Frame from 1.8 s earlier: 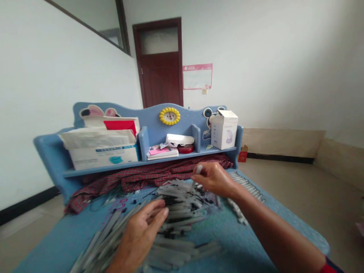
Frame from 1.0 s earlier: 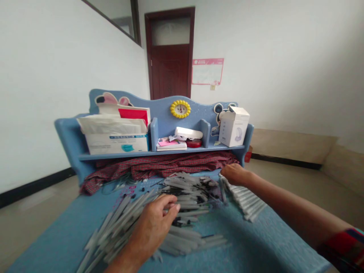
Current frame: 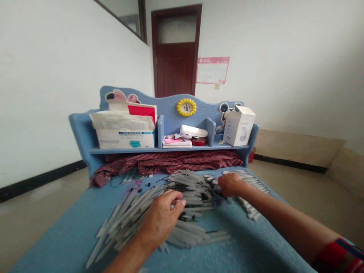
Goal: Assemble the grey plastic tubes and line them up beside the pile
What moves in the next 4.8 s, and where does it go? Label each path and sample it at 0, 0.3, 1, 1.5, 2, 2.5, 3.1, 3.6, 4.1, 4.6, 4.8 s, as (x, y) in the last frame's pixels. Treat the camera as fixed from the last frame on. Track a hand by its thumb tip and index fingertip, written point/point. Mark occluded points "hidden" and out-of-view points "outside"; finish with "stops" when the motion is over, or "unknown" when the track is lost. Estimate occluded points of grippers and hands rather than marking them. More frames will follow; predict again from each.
grey plastic pen tube: hidden hidden hidden (174, 191) (175, 195) (172, 193) (175, 195) (176, 195) (181, 205) (188, 219) (184, 212)
thin black pen refill: hidden hidden hidden hidden hidden hidden hidden hidden (203, 185) (190, 182) (193, 187)
left hand: (185, 201)/(187, 200) (185, 201)/(188, 203) (189, 202)/(190, 203) (181, 189)/(181, 196) (181, 192)/(181, 200) (177, 192)/(177, 193) (179, 190)/(179, 194) (181, 191)/(181, 197) (188, 201)/(185, 211) (195, 219)/(197, 225) (192, 206)/(193, 214)
right hand: (225, 191)/(222, 186) (227, 194)/(226, 192) (219, 189)/(220, 193) (207, 178)/(207, 180) (216, 186)/(212, 184) (203, 193)/(200, 190) (201, 219)/(194, 218) (224, 196)/(224, 200) (211, 188)/(209, 187) (196, 183)/(195, 182) (198, 186)/(197, 186)

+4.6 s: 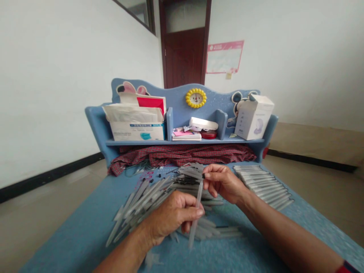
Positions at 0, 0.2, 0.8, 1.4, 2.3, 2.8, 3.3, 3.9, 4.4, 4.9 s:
grey plastic pen tube: (197, 212) (193, 205) (183, 184) (181, 182) (175, 179) (162, 176) (163, 177) (164, 177) (184, 184) (185, 181)
thin black pen refill: (200, 174) (202, 180) (201, 194) hidden hidden hidden hidden hidden hidden hidden
left hand: (205, 213)/(206, 219) (202, 199)/(202, 207) (183, 181)/(186, 182) (184, 181)/(186, 181) (176, 177)/(179, 178) (166, 174)/(168, 174) (166, 174)/(167, 175) (168, 174)/(167, 176) (182, 181)/(182, 181) (178, 179)/(180, 178)
right hand: (206, 176)/(204, 175) (207, 180)/(206, 179) (206, 195)/(205, 192) (225, 183)/(224, 184) (227, 180)/(226, 184) (224, 178)/(230, 183) (220, 182)/(225, 186) (219, 191)/(224, 194) (201, 197)/(208, 197) (204, 190)/(205, 185)

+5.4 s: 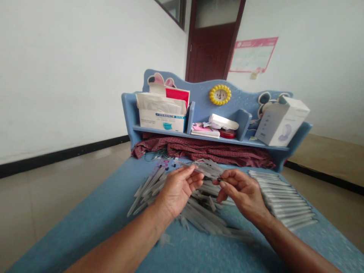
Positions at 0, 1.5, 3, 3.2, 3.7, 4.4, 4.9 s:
grey plastic pen tube: (200, 171) (199, 172) (199, 171) (199, 171) (201, 171) (197, 164) (194, 164)
left hand: (195, 168)/(197, 168) (202, 171)/(202, 173) (204, 172)/(203, 172) (204, 172)/(203, 173) (207, 174)/(208, 173) (203, 167)/(204, 168) (200, 167)/(200, 167)
right hand: (221, 183)/(223, 180) (218, 184)/(217, 191) (217, 183)/(216, 190) (218, 180)/(215, 194) (221, 180)/(220, 195) (215, 184)/(213, 200) (241, 179)/(241, 180)

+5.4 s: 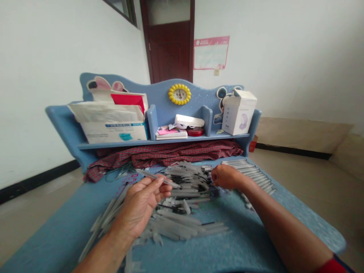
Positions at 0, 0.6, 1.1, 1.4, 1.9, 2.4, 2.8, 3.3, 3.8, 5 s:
grey plastic pen tube: (159, 179) (161, 180) (161, 182) (157, 182) (158, 186) (174, 192) (176, 195) (178, 199) (178, 201) (186, 182)
translucent pen cap: hidden hidden hidden hidden (192, 185) (195, 178) (195, 182) (196, 186) (192, 191) (193, 173)
left hand: (166, 180)/(166, 181) (167, 181)/(167, 182) (167, 182)/(165, 183) (165, 183)/(164, 183) (164, 183)/(166, 185) (176, 195)/(183, 197) (176, 199)/(182, 206) (175, 205)/(176, 218) (178, 205)/(179, 217) (184, 194)/(184, 204)
right hand: (217, 184)/(216, 184) (219, 182)/(216, 183) (187, 216)/(193, 214) (191, 210)/(193, 213) (190, 190)/(195, 187) (193, 184)/(198, 181) (195, 187)/(197, 185) (199, 190)/(197, 189) (195, 193)/(196, 194) (185, 187)/(182, 186)

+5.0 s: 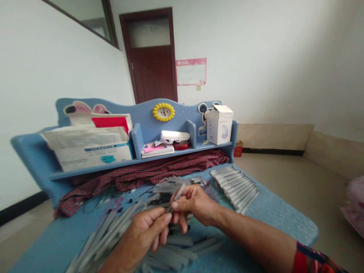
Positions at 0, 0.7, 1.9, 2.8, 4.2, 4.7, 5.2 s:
grey plastic pen tube: (175, 199) (218, 173) hidden hidden hidden hidden hidden
left hand: (173, 213)/(175, 223) (172, 217)/(172, 214) (166, 216)/(167, 221) (167, 217)/(168, 223) (168, 217)/(170, 222) (165, 215)/(166, 220) (148, 199)/(153, 198)
right hand: (174, 205)/(171, 204) (227, 174)/(225, 176) (197, 200)/(198, 199) (208, 195)/(210, 198) (188, 217)/(192, 215) (184, 211)/(186, 214) (196, 188)/(195, 189)

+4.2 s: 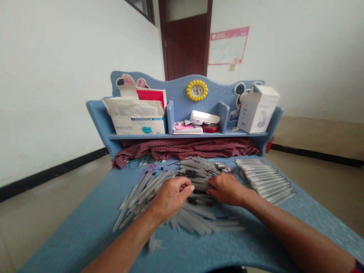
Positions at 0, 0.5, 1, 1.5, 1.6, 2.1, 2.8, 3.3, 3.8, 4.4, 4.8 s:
grey plastic pen tube: hidden hidden (180, 174) (185, 186) (186, 183) (191, 184) (196, 189) (192, 184) (193, 186) stops
thin black pen refill: hidden hidden (220, 165) (209, 174) (213, 166) (218, 162) (212, 172) hidden hidden hidden hidden
left hand: (193, 186)/(194, 191) (191, 184)/(192, 188) (179, 166)/(183, 167) (191, 179)/(193, 188) (192, 182)/(194, 190) (194, 185)/(197, 187) (200, 191)/(199, 200) (197, 184)/(198, 195) (197, 188)/(199, 196) stops
right hand: (209, 191)/(213, 191) (207, 185)/(208, 189) (221, 169)/(219, 169) (214, 176)/(210, 177) (217, 167)/(214, 168) (236, 149)/(235, 151) (223, 161)/(222, 163) (226, 187)/(223, 185) (222, 179)/(222, 180) (223, 182)/(220, 184) (217, 180)/(218, 184)

